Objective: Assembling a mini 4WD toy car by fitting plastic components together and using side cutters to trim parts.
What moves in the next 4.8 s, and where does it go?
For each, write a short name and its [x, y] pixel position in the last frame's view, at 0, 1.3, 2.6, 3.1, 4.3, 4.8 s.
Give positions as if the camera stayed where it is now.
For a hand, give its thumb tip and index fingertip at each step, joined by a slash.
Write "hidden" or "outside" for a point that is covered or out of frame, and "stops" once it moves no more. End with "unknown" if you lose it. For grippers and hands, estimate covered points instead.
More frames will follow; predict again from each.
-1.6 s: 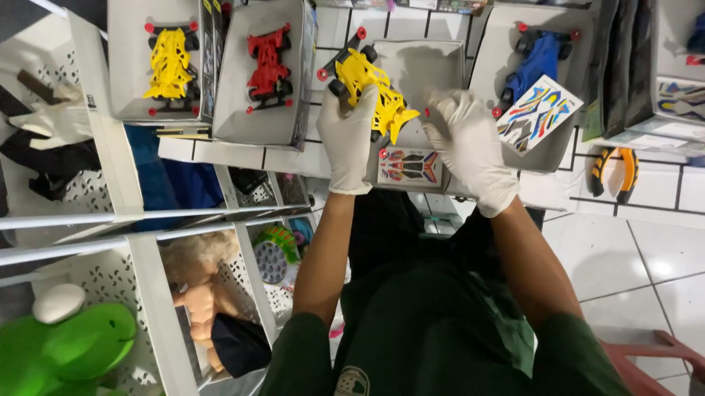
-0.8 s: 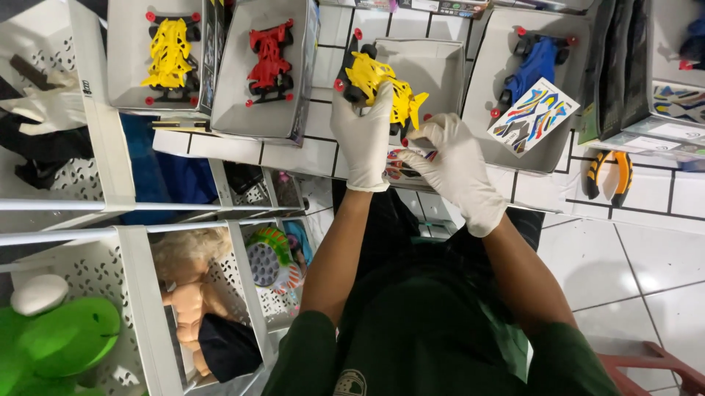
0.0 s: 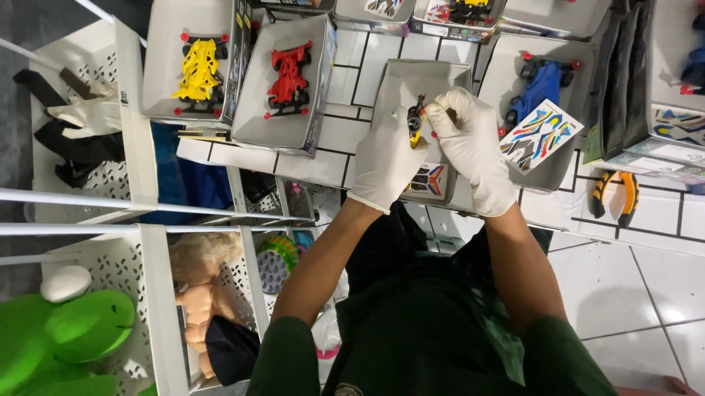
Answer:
yellow car body shell: [415, 132] [392, 109] [382, 108] [368, 109] [405, 115] [415, 136]
black car chassis: [416, 117] [383, 107] [385, 117] [376, 114] [386, 121] [405, 122]
left hand: [422, 141]/[404, 114] [392, 101]/[368, 88] [394, 103]/[383, 97] [381, 104]/[371, 96] [366, 112]/[369, 116] [398, 120]/[398, 106]
right hand: [431, 103]/[432, 116] [419, 138]/[428, 129] [408, 147]/[421, 145] [415, 164]/[431, 140] [423, 143]/[428, 114] [411, 139]/[416, 129]

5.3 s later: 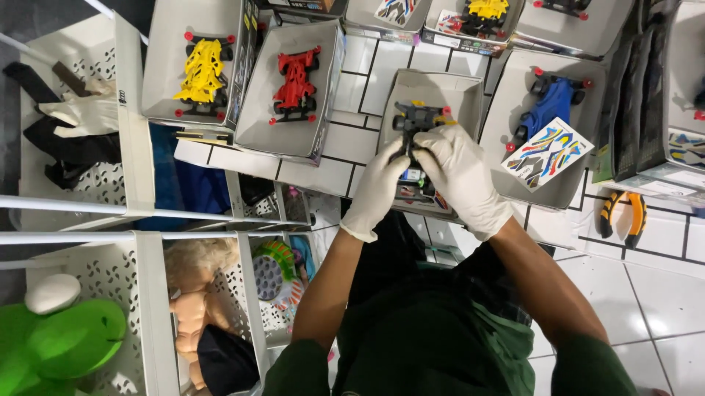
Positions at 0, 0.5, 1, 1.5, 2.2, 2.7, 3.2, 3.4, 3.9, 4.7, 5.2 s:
black car chassis: [416, 141] [406, 127] [415, 120] [392, 119] [433, 113] [424, 112] [434, 124] [435, 118] [433, 135] [430, 128] [430, 128]
small electric motor: [413, 175] [410, 159] [417, 155] [425, 152] [436, 148] [423, 147] [425, 145] [426, 145] hidden hidden hidden
black toy wheel: hidden hidden hidden hidden hidden [458, 150] [500, 143] [498, 144] [495, 148] [441, 166] [420, 169]
left hand: [414, 153]/[412, 129] [396, 144]/[392, 119] [425, 164]/[403, 123] [412, 153]/[415, 145] [390, 154]/[393, 149] [417, 154]/[413, 150] [409, 149]/[398, 140] [417, 154]/[403, 150] [419, 163]/[405, 158] [435, 172]/[428, 165] [416, 175]/[411, 173]
right hand: [415, 152]/[420, 142] [427, 156]/[433, 138] [423, 153]/[437, 143] [465, 138]/[445, 138] [450, 147]/[454, 147] [439, 147]/[445, 149] [477, 141]/[485, 131] [480, 142]/[483, 129] [475, 151]/[475, 129] [437, 166]/[440, 158] [421, 170]/[422, 166]

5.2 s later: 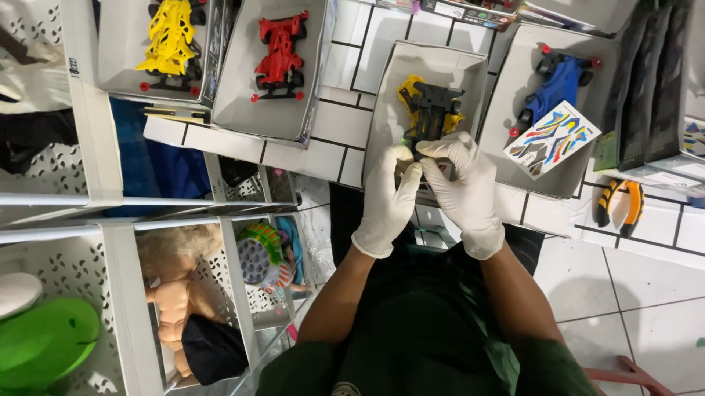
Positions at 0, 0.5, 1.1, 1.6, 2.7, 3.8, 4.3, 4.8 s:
black car chassis: [433, 111] [433, 111] [433, 111] [433, 111] [433, 111] [428, 121] [430, 122] [413, 138]
small electric motor: hidden hidden hidden [427, 148] hidden [425, 148] [421, 152] [418, 172]
black toy wheel: [421, 156] [405, 141] [386, 122] [386, 122] [386, 122] [386, 122] [386, 122] hidden
left hand: [416, 163]/[412, 161] [369, 163]/[374, 163] [380, 149]/[381, 155] [376, 145]/[389, 159] [403, 175]/[402, 173] [386, 166]/[383, 169] [380, 176]/[382, 171] [413, 149]/[407, 138]
right hand: [421, 157]/[423, 153] [413, 125]/[395, 123] [384, 164]/[391, 152] [397, 177]/[411, 178] [408, 169]/[416, 162] [436, 134]/[443, 110] [449, 122]/[447, 86] [417, 131]/[424, 85]

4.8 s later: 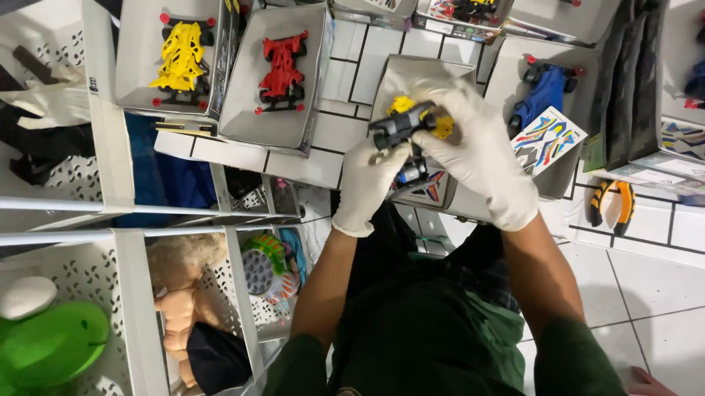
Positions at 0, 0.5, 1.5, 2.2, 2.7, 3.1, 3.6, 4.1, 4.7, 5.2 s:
black car chassis: [405, 141] [392, 122] [409, 108] [416, 84] [421, 89] [432, 92] [432, 90] [434, 97] [443, 92] [443, 96]
small electric motor: [411, 174] [419, 142] hidden hidden hidden hidden hidden hidden hidden hidden
left hand: [407, 154]/[402, 144] [407, 125]/[394, 121] [416, 110]/[408, 98] [417, 91]/[416, 100] [413, 101]/[410, 95] [428, 106]/[425, 95] [431, 105]/[426, 93] [434, 110]/[422, 98] [442, 108]/[433, 96] [440, 117]/[429, 103]
right hand: [409, 135]/[413, 92] [410, 156]/[438, 120] [457, 144]/[440, 148] [436, 141]/[430, 114] [423, 150]/[422, 136] [438, 140]/[433, 134] [434, 141]/[436, 134] [433, 140]/[434, 138] [438, 144]/[442, 135] [438, 140]/[444, 137]

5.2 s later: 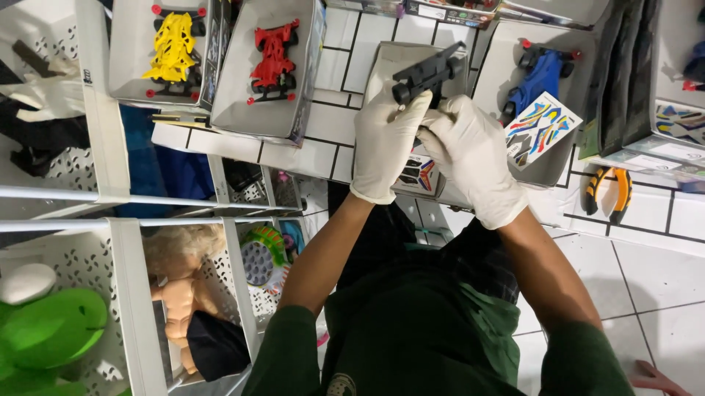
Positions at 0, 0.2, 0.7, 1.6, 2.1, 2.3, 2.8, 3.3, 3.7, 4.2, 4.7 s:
black car chassis: [427, 80] [425, 81] [414, 120] [402, 117] stops
orange-handled pliers: [607, 188] [607, 188] [607, 188] [607, 188] [614, 181] [612, 181] [642, 233] [513, 217] [470, 181] [477, 187] [475, 187]
small electric motor: hidden hidden hidden [419, 155] [425, 124] [424, 130] [401, 139] [418, 150] [413, 156] [423, 154] hidden
left hand: [426, 101]/[415, 88] [423, 99]/[413, 86] [424, 122]/[417, 111] [437, 152]/[434, 137] [429, 137]/[424, 121] [430, 142]/[424, 125] [402, 145]/[405, 130] [419, 157]/[420, 143] [422, 162]/[421, 142] [431, 165]/[430, 147] [426, 149]/[443, 156]
right hand: [424, 125]/[430, 122] [428, 117]/[435, 113] [476, 138]/[461, 109] [427, 164]/[432, 101] [591, 191]/[609, 187] [589, 195]/[610, 192] [666, 252]/[659, 250] [521, 231]/[521, 228] [470, 201]/[483, 204] [476, 204]/[487, 204] [469, 199]/[484, 201]

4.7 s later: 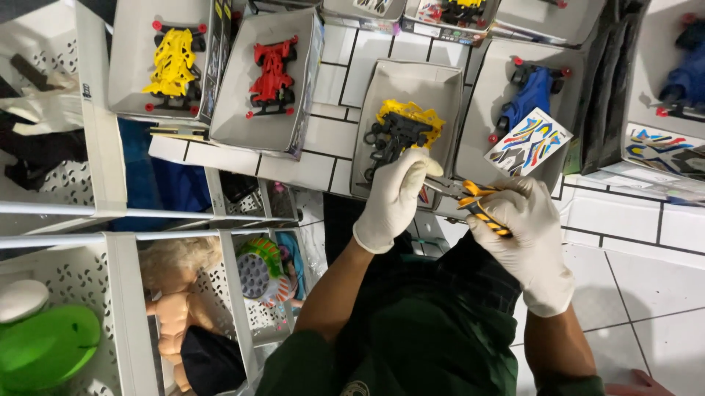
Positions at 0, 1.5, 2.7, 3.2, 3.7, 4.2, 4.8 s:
orange-handled pliers: [471, 200] [599, 208] stops
black wheel with axle: hidden hidden [382, 132] [374, 133] [345, 118] [369, 143] [396, 156]
left hand: [423, 163]/[439, 170] [405, 141]/[368, 123] [404, 152]/[394, 124] [401, 126]/[398, 117] [354, 111]/[366, 111] [388, 139]/[394, 134] [416, 153]/[407, 145]
right hand: [465, 211]/[479, 214] [585, 218]/[602, 215] [414, 134]/[418, 133] [449, 110]/[438, 104] [421, 97]/[418, 99] [418, 129]/[418, 114] [418, 149]/[426, 139]

